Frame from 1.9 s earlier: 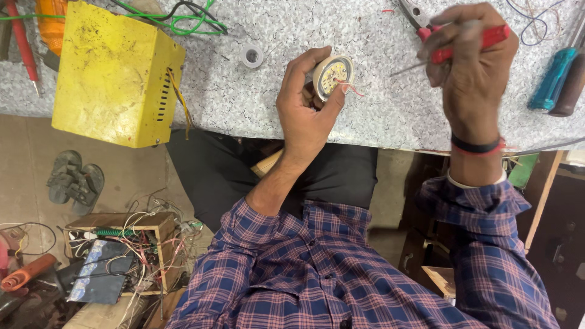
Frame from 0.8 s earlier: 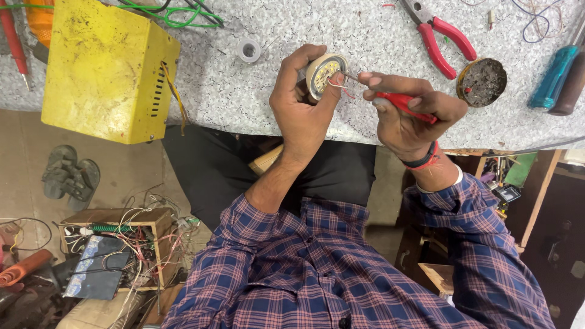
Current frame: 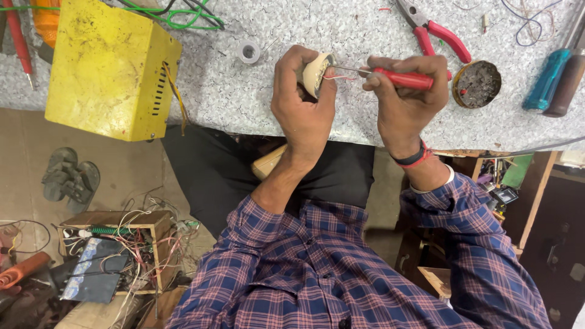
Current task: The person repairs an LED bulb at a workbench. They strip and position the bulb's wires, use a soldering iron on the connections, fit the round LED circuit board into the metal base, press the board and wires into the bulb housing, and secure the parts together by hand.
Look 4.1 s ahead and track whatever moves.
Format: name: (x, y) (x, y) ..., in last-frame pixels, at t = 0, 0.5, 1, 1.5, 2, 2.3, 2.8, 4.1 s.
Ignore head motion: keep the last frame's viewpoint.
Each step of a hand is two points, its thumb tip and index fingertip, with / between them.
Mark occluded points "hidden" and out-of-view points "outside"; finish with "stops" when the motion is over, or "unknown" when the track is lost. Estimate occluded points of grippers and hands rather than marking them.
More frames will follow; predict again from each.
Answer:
LED bulb with round circuit board: (316, 75) (313, 76) (313, 75) (314, 76) (310, 71) (312, 72) (313, 75) (343, 94)
small red-handled screwdriver: (381, 74) (379, 74) (378, 69) (378, 69) (370, 65) (369, 66) (369, 71) (380, 41)
left hand: (332, 69)/(313, 53) (328, 69)/(309, 56) (329, 70)/(310, 56) (329, 70)/(308, 58) (326, 69)/(309, 50) (325, 71)/(320, 44) (326, 70)/(322, 48) (343, 91)/(341, 71)
right hand: (374, 71)/(408, 58) (366, 76)/(418, 38) (373, 67)/(440, 21) (374, 67)/(417, 29) (367, 70)/(416, 27) (367, 70)/(405, 31) (365, 71)/(397, 37) (338, 111)/(353, 67)

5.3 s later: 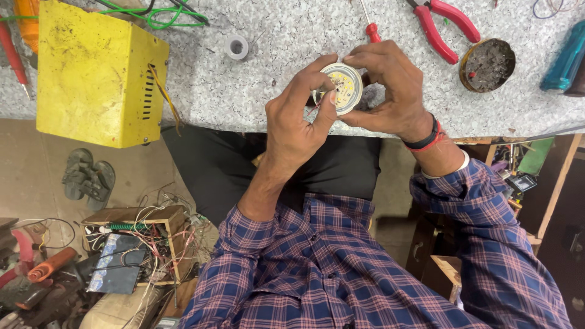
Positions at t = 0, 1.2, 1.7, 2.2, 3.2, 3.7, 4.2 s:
LED bulb with round circuit board: (339, 89) (336, 97) (333, 97) (336, 95) (326, 90) (308, 72) (306, 78)
left hand: (334, 93)/(327, 83) (333, 106)/(324, 95) (325, 106)/(322, 96) (334, 101)/(324, 92) (321, 104)/(314, 96) (308, 83)/(302, 75) (306, 88)/(300, 79)
right hand: (333, 106)/(348, 57) (335, 114)/(349, 67) (331, 115)/(344, 66) (334, 111)/(349, 64) (351, 116)/(367, 58) unknown

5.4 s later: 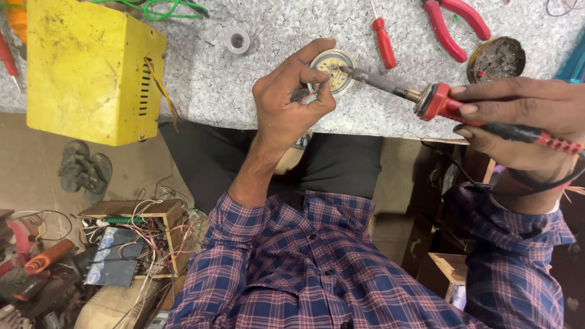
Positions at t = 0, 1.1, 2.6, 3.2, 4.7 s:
LED bulb with round circuit board: (332, 72) (332, 73) (337, 66) (339, 70) (344, 82)
red and black soldering iron: (450, 105) (437, 106) (381, 23) (392, 25) (399, 32)
left hand: (328, 80)/(318, 79) (328, 81)/(318, 78) (337, 70)/(325, 65) (338, 76)/(325, 72) (335, 112)/(335, 93)
right hand: (462, 140)/(476, 139) (438, 131)/(453, 134) (339, 98)/(370, 64) (343, 98)/(385, 58) (343, 112)/(388, 69)

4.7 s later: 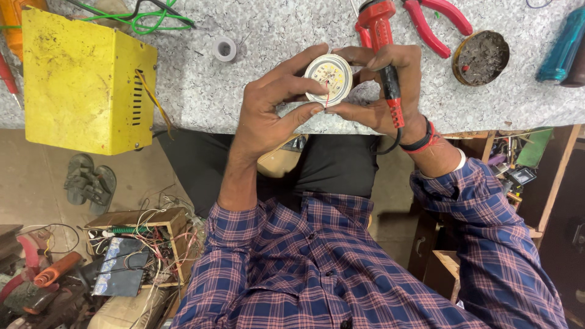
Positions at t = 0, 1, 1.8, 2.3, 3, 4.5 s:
LED bulb with round circuit board: (328, 80) (331, 74) (326, 82) (326, 84) (336, 74) (301, 51)
red and black soldering iron: (378, 27) (385, 24) (383, 41) (386, 48) (402, 38) (421, 92)
left hand: (322, 110)/(320, 91) (333, 96)/(327, 87) (326, 90)/(318, 91) (324, 91)/(302, 86) (331, 96)/(325, 86) (304, 59)/(292, 63)
right hand: (331, 109)/(370, 64) (334, 108)/(378, 63) (327, 110)/(371, 81) (328, 115)/(370, 86) (336, 109)/(386, 79) (422, 102)/(432, 79)

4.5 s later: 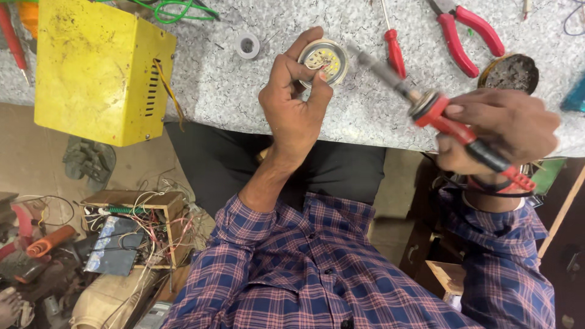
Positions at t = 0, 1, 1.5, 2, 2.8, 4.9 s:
red and black soldering iron: (441, 118) (404, 133) (397, 143) (428, 129) (430, 126) outside
right hand: (441, 128)/(454, 106) (391, 141)/(395, 132) (386, 157)/(389, 142) (420, 141)/(432, 124) (426, 139)/(439, 121) outside

